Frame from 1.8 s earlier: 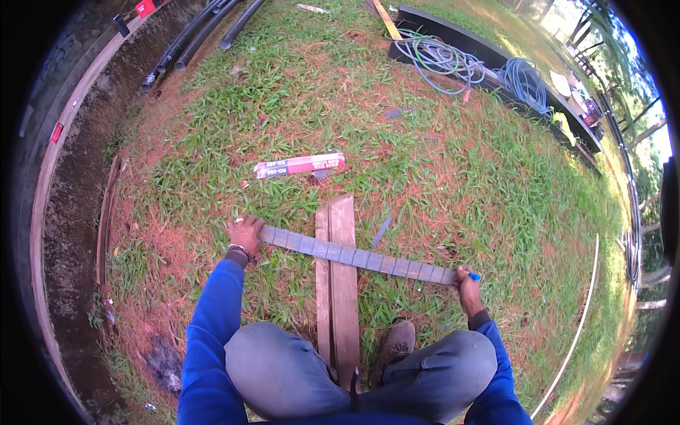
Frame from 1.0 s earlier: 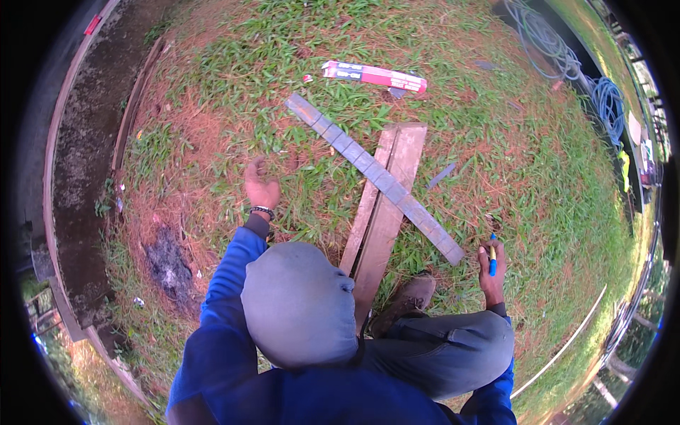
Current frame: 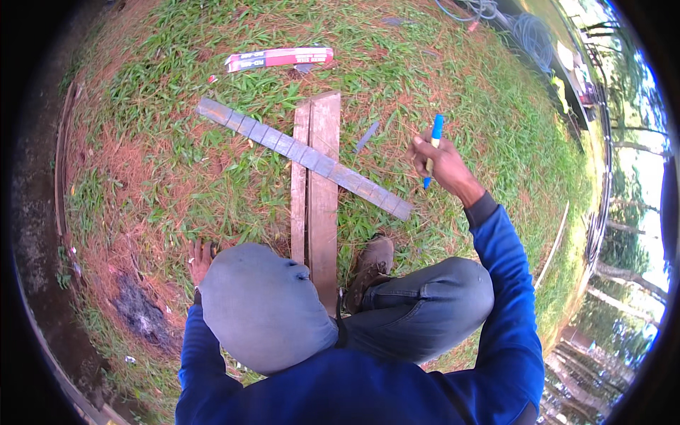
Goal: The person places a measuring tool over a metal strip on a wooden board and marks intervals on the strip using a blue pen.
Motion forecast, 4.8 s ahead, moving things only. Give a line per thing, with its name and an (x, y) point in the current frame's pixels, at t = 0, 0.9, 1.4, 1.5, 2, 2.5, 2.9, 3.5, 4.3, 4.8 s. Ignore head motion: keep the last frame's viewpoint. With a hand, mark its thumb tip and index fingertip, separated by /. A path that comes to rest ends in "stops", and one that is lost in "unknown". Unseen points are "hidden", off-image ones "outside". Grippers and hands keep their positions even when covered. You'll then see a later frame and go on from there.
gray marked metal strip: (309, 158) (302, 162) (302, 157) (294, 159) (369, 111) (550, 275) (586, 305) (609, 153) hidden hidden
blue-capped marker pen: (433, 150) (389, 210) (405, 214) (400, 221) (516, 108) (588, 270) (593, 288) (641, 224) hidden hidden
yellow and black tape measure: hidden hidden (191, 359) (197, 393) outside outside outside hidden hidden hidden
left hand: (220, 256)/(208, 242) (213, 275)/(203, 263) (208, 363)/(199, 348) (208, 387)/(194, 373) outside outside (201, 424)/(182, 377) (53, 87)/(65, 92) unknown
right hand: (417, 140)/(414, 150) (396, 227)/(398, 203) (413, 230)/(415, 202) (413, 238)/(416, 207) (546, 171)/(525, 153) (579, 304)/(582, 291) (597, 313)/(598, 293) (637, 278)/(630, 281) unknown

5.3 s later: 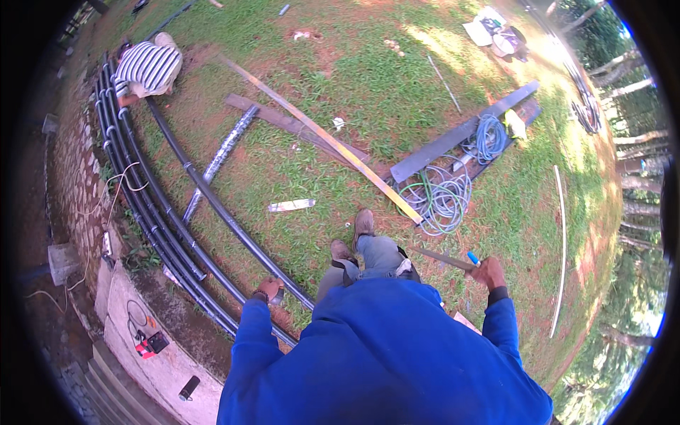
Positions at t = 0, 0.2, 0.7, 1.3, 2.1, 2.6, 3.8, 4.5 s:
gray marked metal strip: (446, 259) (424, 267) (408, 216) (322, 118) (294, 144) (300, 164) (307, 167) (297, 163)
blue-capped marker pen: (474, 259) (450, 256) (435, 214) (322, 92) (321, 150) (339, 181) stops
yellow and black tape measure: (276, 294) (264, 279) (256, 175) (243, 144) (231, 110) (299, 106) (309, 105) (309, 105)
long worn yellow flat bar: (323, 133) (323, 133) (323, 133) (323, 133) (323, 133) (323, 133) (307, 135) (292, 128)
left hand: (277, 282)/(276, 286) (273, 266)/(268, 268) (260, 185)/(253, 178) (221, 148)/(223, 148) (228, 120)/(245, 114) (293, 111)/(306, 101) (299, 133)/(312, 129) (269, 109)/(280, 106)
right hand: (464, 275)/(480, 273) (449, 272)/(462, 268) (428, 229)/(440, 224) (315, 99)/(331, 99) (318, 157)/(324, 148) (336, 186)/(341, 175) stops

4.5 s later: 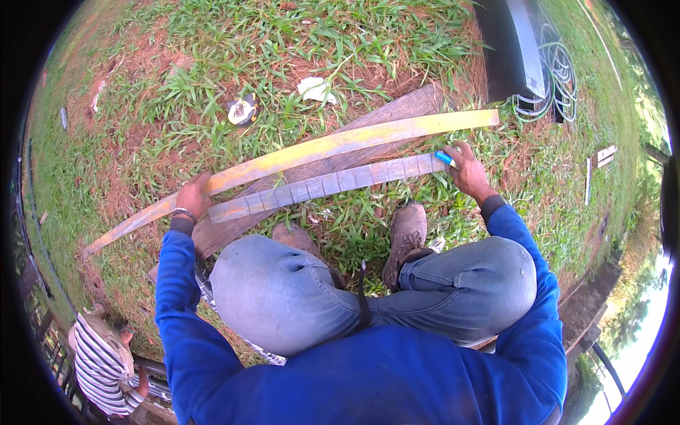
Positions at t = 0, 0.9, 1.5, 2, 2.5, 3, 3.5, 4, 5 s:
gray marked metal strip: (331, 184) (337, 177) (344, 174) (342, 172) (323, 180) (323, 180) (323, 180) (323, 180) (326, 173)
blue-capped marker pen: (446, 159) (451, 148) (449, 148) (482, 126) (444, 115) (446, 111) (477, 147) (461, 165) (455, 153)
long worn yellow flat bar: (266, 165) (265, 164) (274, 160) (274, 162) (250, 170) (248, 170) (274, 193) (279, 203) (273, 199)
left hand: (207, 198)/(209, 172) (249, 208)/(233, 173) (251, 216)/(248, 193) (249, 218)/(244, 187) (231, 227)/(222, 190) (223, 196)/(216, 168) (228, 230)/(209, 190) (221, 228)/(214, 200) (216, 198)/(206, 209)
right hand: (450, 170)/(446, 147) (446, 165)/(451, 140) (443, 163)/(452, 139) (485, 141)/(483, 126) (465, 131)/(447, 109) (467, 126)/(456, 110) (487, 163)/(481, 142) (474, 179)/(466, 160) (470, 170)/(457, 140)

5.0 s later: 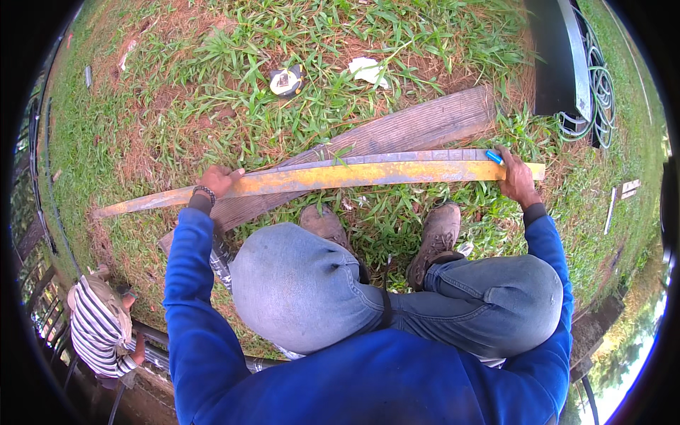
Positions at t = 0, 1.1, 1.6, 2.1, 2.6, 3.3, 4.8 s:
long worn yellow flat bar: (303, 180) (311, 177) (317, 175) (319, 174) (320, 174) (319, 174) (314, 176)

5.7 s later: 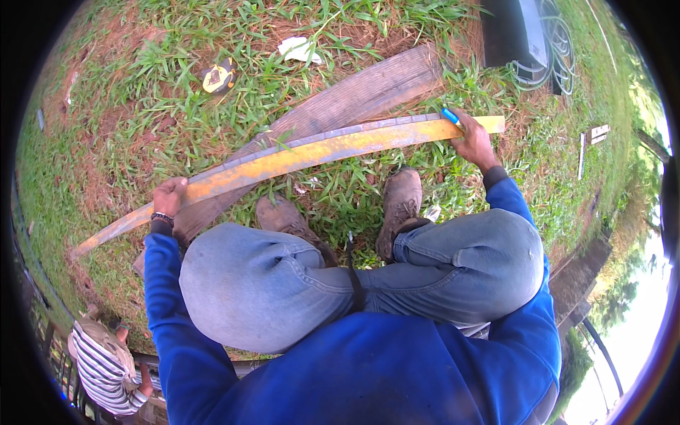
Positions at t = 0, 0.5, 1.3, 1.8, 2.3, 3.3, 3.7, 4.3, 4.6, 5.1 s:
blue-capped marker pen: (452, 118) (464, 116) (271, 93) (206, 152) (214, 154) (217, 154) (249, 141) (313, 125) (344, 117) (380, 111)
long worn yellow flat bar: (268, 167) (273, 164) (234, 178) (229, 180) (230, 180) (230, 180) (226, 180) (242, 174) (248, 172) (256, 168)
right hand: (455, 138)/(452, 108) (459, 141)/(462, 106) (269, 104)/(279, 94) (209, 162)/(209, 154) (218, 161)/(217, 153) (224, 158)/(220, 153) (252, 150)/(249, 142) (317, 134)/(310, 125) (347, 127)/(343, 118) (383, 120)/(379, 111)

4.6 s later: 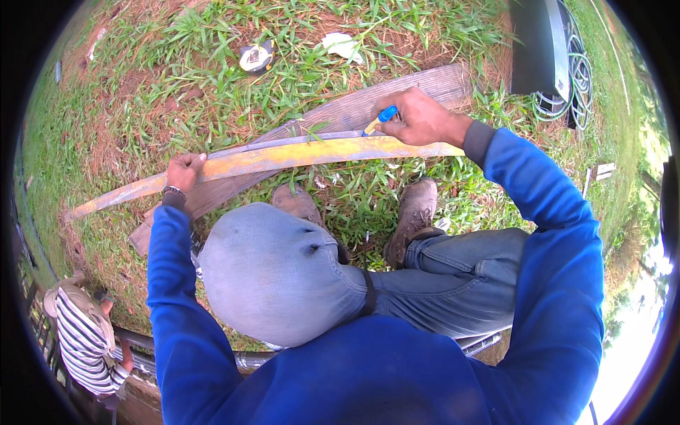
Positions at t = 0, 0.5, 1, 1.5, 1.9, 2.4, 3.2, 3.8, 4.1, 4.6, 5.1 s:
blue-capped marker pen: (380, 119) (415, 119) (445, 122) (472, 122) (486, 125) (495, 126) (487, 128) (504, 102) (494, 69) (515, 65) (473, 20)
long worn yellow flat bar: (266, 158) (275, 156) (281, 155) (285, 155) (288, 154) (289, 154) (296, 153) (307, 129) (302, 96) (315, 89) (284, 60)
left hand: (204, 155)/(202, 161) (202, 155)/(200, 162) (198, 156)/(198, 161) (197, 156)/(196, 163) (197, 156)/(196, 163) (196, 156)/(196, 163) (197, 156)/(195, 157) (192, 168)/(176, 135) (181, 134)/(168, 116) (158, 134)/(150, 119) (157, 105)/(143, 97)
right hand: (382, 129)/(379, 120) (416, 128)/(413, 119) (448, 129)/(445, 120) (473, 125)/(472, 120) (486, 127)/(486, 125) (495, 128)/(495, 125) (483, 155)/(482, 134) (505, 134)/(501, 114) (500, 96)/(490, 77) (514, 95)/(507, 73) (486, 52)/(472, 30)

